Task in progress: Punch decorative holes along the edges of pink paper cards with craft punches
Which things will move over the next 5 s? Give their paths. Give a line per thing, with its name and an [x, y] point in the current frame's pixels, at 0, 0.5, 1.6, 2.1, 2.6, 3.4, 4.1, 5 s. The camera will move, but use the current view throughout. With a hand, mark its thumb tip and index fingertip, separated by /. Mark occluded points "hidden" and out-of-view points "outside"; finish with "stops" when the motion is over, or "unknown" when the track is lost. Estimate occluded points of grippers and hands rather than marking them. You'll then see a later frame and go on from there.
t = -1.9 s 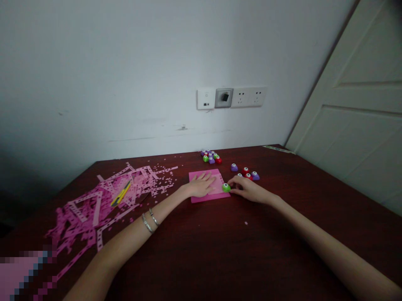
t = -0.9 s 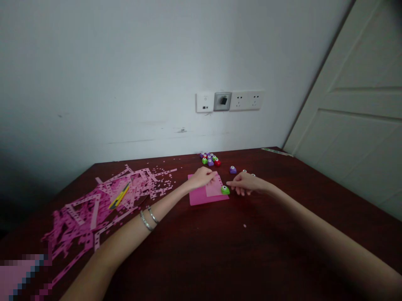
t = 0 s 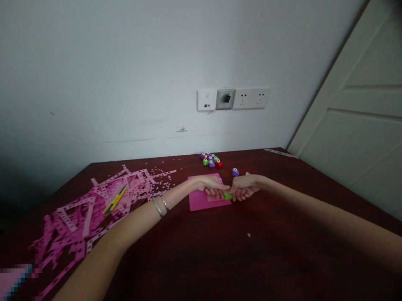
green craft punch: [227, 196] [228, 197] [228, 195] [240, 191] hidden hidden [247, 190] [247, 190]
left hand: [233, 190]/[223, 200] [231, 194]/[222, 199] [213, 202]/[216, 186] [212, 202]/[215, 187] [213, 203]/[213, 187] [193, 194]/[197, 182] [195, 176]/[193, 166] [208, 165]/[206, 164]
right hand: [226, 195]/[234, 202] [228, 196]/[235, 201] [232, 198]/[225, 193] [244, 195]/[244, 194] unknown

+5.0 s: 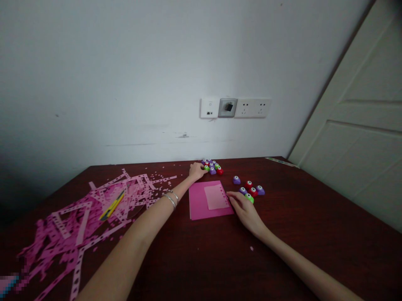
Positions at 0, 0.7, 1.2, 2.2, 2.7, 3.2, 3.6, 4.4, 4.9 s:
green craft punch: [207, 168] [205, 180] [209, 198] [217, 213] stops
left hand: [209, 171]/[207, 171] [204, 185]/[204, 179] [208, 204]/[209, 196] [196, 187]/[200, 187] [204, 188]/[206, 187] [208, 192]/[205, 187] [208, 193]/[206, 190] [208, 192]/[206, 188] [205, 186]/[206, 185]
right hand: [231, 198]/[226, 194] [231, 200]/[226, 196] [221, 201]/[218, 195] [217, 214]/[224, 220] [215, 216]/[222, 219] [227, 194]/[226, 193] [226, 198]/[223, 193] [221, 203]/[224, 208] [225, 192]/[225, 191]

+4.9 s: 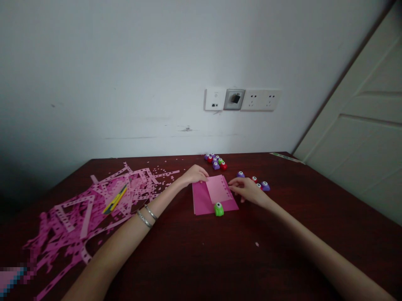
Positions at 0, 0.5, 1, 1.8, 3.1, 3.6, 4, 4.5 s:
green craft punch: [219, 209] [219, 209] [219, 209] [219, 209] [216, 172] [210, 179] stops
left hand: [208, 181]/[210, 180] [208, 180]/[209, 181] [208, 183]/[209, 183] [209, 184]/[210, 184] [207, 189]/[207, 183] stops
right hand: [229, 188]/[228, 187] [225, 191]/[224, 188] [227, 193]/[225, 190] [226, 191]/[229, 192] [219, 176]/[217, 175] [214, 179]/[208, 179] [214, 175]/[208, 179] [215, 176]/[206, 176]

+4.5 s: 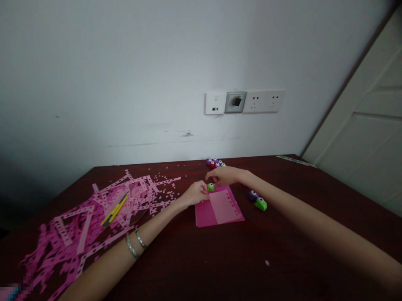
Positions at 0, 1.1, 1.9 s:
left hand: [209, 198]/[206, 191] [209, 186]/[211, 181] [213, 187]/[214, 187]
right hand: [218, 183]/[209, 182] [221, 191]/[223, 196] [222, 190]/[223, 194]

